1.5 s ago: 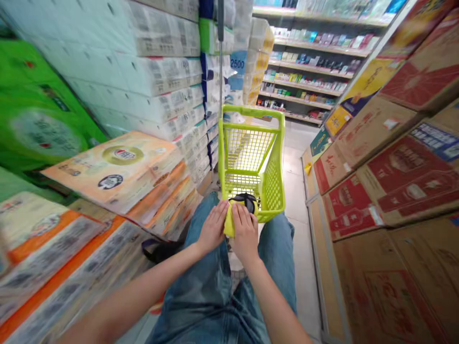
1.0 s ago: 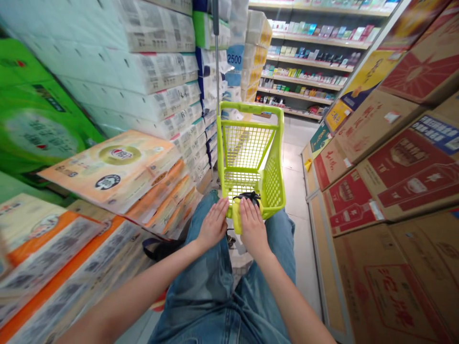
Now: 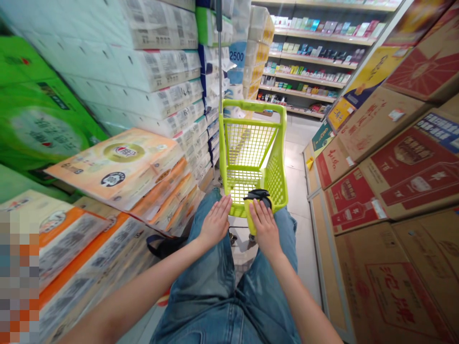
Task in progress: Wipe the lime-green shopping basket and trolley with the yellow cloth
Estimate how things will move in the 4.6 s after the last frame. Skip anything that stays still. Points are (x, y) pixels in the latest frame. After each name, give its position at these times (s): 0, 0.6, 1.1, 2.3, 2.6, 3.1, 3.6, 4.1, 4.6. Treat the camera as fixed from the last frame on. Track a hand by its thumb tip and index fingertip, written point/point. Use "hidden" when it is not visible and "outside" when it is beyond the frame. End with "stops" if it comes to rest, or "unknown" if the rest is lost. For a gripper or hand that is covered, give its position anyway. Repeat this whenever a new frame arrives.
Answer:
yellow and dark grey cloth: (257, 205) (242, 206) (279, 205) (244, 207) (264, 206) (265, 206) (273, 205) (245, 205) (278, 205)
right hand: (260, 223)/(251, 204) (238, 221)/(234, 201) (279, 224)/(278, 203) (239, 223)/(237, 203) (266, 223)/(261, 205) (260, 223)/(258, 202) (271, 221)/(270, 203) (240, 222)/(238, 202) (276, 221)/(275, 202)

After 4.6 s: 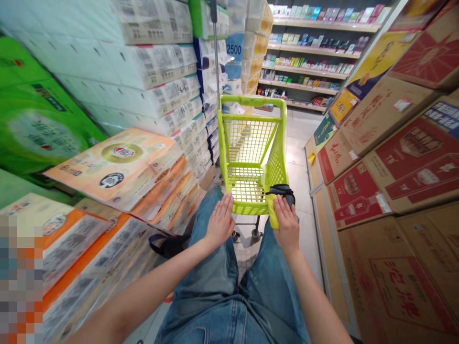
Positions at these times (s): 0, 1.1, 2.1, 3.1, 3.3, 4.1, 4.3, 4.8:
yellow and dark grey cloth: (279, 202) (259, 202) (248, 202) (242, 203) (243, 203) (248, 202) (246, 202) (276, 201)
right hand: (278, 218)/(276, 199) (253, 217)/(250, 195) (243, 218)/(239, 198) (240, 221)/(235, 199) (242, 223)/(234, 202) (244, 220)/(238, 200) (244, 220)/(235, 202) (271, 220)/(267, 199)

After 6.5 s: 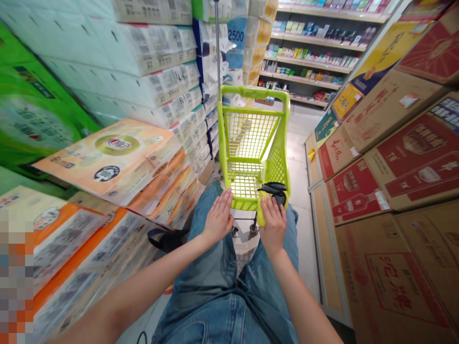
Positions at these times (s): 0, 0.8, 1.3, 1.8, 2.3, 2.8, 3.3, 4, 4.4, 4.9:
yellow and dark grey cloth: (271, 200) (282, 198) (254, 199) (248, 199) (286, 196) (250, 197) (262, 197) (278, 198) (245, 199) (279, 199)
right hand: (265, 215)/(261, 197) (276, 214)/(275, 195) (254, 217)/(246, 201) (243, 217)/(239, 197) (283, 213)/(279, 195) (251, 218)/(240, 200) (257, 214)/(251, 195) (273, 214)/(270, 195) (245, 216)/(235, 199) (274, 215)/(271, 196)

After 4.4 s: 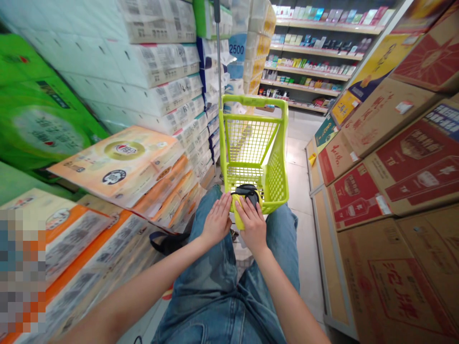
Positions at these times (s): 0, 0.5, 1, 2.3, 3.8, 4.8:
yellow and dark grey cloth: (245, 203) (278, 202) (259, 203) (270, 203) (283, 201) (265, 201)
right hand: (244, 220)/(235, 202) (274, 219)/(270, 200) (261, 223)/(251, 205) (262, 219)/(258, 200) (280, 218)/(274, 199) (258, 218)/(253, 198)

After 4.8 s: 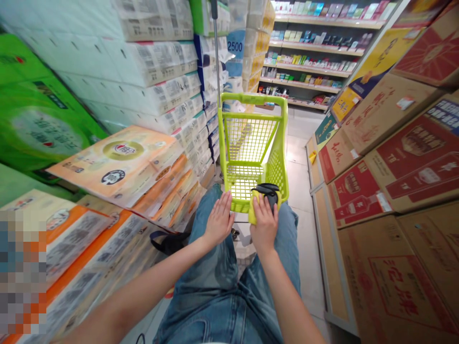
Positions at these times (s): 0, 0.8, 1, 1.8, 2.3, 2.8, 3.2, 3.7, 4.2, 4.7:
yellow and dark grey cloth: (264, 200) (274, 200) (245, 199) (249, 200) (282, 199) (244, 200) (286, 198) (244, 200) (266, 200) (269, 200)
right hand: (257, 217)/(252, 197) (268, 215)/(262, 197) (240, 214)/(234, 198) (243, 216)/(237, 199) (281, 214)/(273, 201) (237, 214)/(231, 201) (285, 212)/(279, 199) (241, 215)/(232, 202) (261, 213)/(255, 198) (268, 216)/(261, 202)

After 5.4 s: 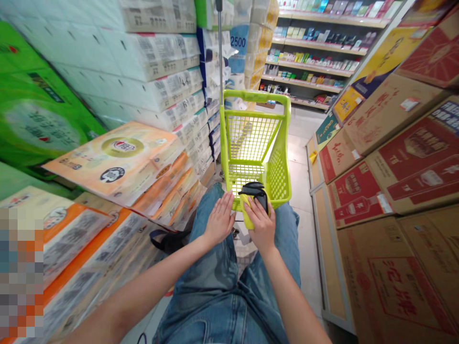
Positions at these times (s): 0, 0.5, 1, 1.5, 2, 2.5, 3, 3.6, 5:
yellow and dark grey cloth: (253, 201) (268, 201) (282, 200) (245, 200) (287, 199) (249, 201) (263, 201) (288, 199) (268, 201)
right hand: (252, 217)/(243, 203) (261, 216)/(255, 199) (281, 216)/(273, 202) (239, 216)/(232, 201) (287, 214)/(279, 201) (249, 218)/(240, 204) (256, 214)/(250, 200) (287, 213)/(281, 201) (268, 217)/(259, 203)

